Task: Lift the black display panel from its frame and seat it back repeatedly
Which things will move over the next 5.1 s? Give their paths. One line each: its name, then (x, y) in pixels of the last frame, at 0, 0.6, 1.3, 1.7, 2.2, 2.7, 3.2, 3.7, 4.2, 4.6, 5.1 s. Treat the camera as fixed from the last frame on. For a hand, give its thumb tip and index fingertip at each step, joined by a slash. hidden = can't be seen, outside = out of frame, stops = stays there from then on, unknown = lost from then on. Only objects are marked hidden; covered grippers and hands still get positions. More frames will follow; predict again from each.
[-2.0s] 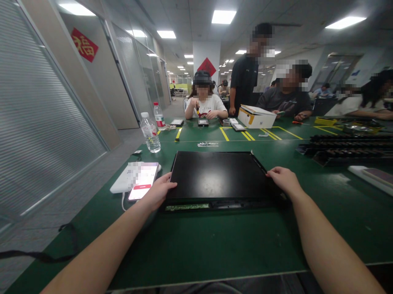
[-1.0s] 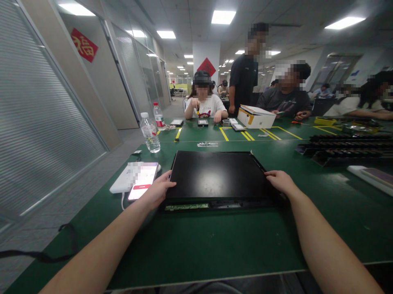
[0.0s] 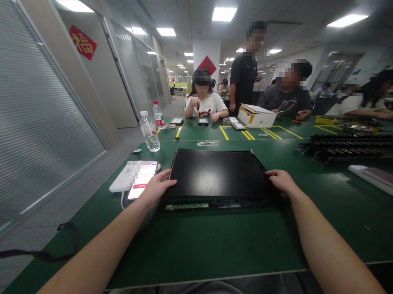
left hand: (178, 181)/(177, 170) (179, 185)/(177, 176) (177, 180)/(176, 171) (174, 176)/(175, 164) (176, 180)/(176, 168) (176, 180)/(176, 170) (176, 186)/(174, 178) (176, 187)/(174, 177) (174, 195)/(175, 183) (171, 201)/(178, 187) (170, 202)/(181, 190)

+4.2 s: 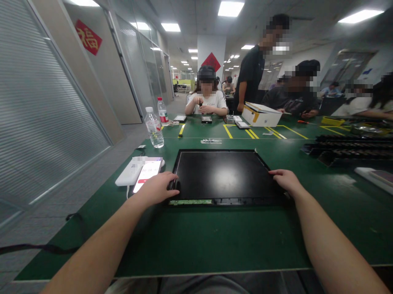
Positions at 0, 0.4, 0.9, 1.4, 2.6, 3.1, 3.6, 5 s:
left hand: (177, 191)/(178, 180) (175, 197)/(182, 183) (174, 198)/(184, 186) (173, 198)/(185, 182) (172, 198)/(183, 184) (172, 197)/(183, 183) (174, 197)/(183, 180) (174, 197)/(184, 183)

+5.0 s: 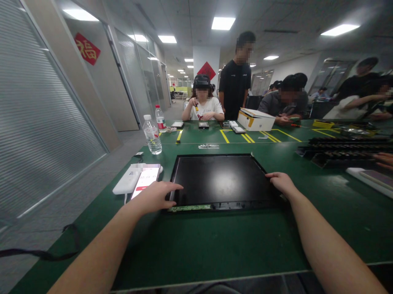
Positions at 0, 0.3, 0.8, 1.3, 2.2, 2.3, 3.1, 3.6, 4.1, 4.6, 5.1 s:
black display frame with green circuit strip: (222, 207) (222, 207) (222, 207) (222, 207) (222, 207) (222, 206) (221, 199) (220, 198) (220, 201) (222, 204) (221, 205)
left hand: (173, 203)/(182, 189) (172, 203)/(181, 194) (173, 203)/(179, 196) (174, 202)/(179, 193) (171, 187)/(169, 190) (170, 186)/(169, 189) (171, 176)/(170, 175) (170, 175)/(169, 171) (178, 177)/(174, 170) (177, 181)/(180, 170) (180, 175)/(181, 175)

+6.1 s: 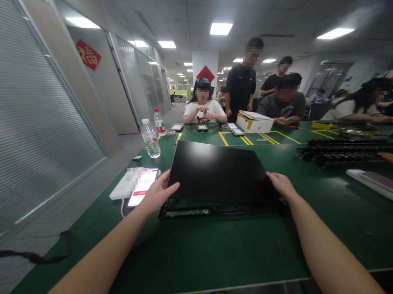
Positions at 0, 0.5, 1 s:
black display panel: (220, 172) (222, 173) (228, 173)
left hand: (181, 183)/(179, 167) (180, 184)/(179, 169) (183, 187)/(182, 176)
right hand: (266, 173)/(265, 177) (269, 170)/(269, 173) (280, 167)/(277, 167)

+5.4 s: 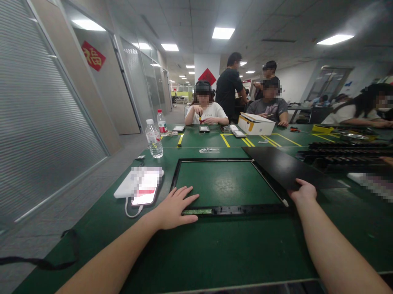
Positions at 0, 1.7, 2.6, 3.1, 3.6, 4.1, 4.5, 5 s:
black display panel: hidden (226, 171) (218, 172) (222, 176) (221, 179) stops
left hand: (198, 220)/(199, 196) (161, 174)/(166, 162) (168, 180)/(172, 169) (178, 188)/(182, 176) (180, 194)/(183, 182) (184, 190)/(185, 179) (183, 190)/(183, 178) (181, 188)/(182, 177)

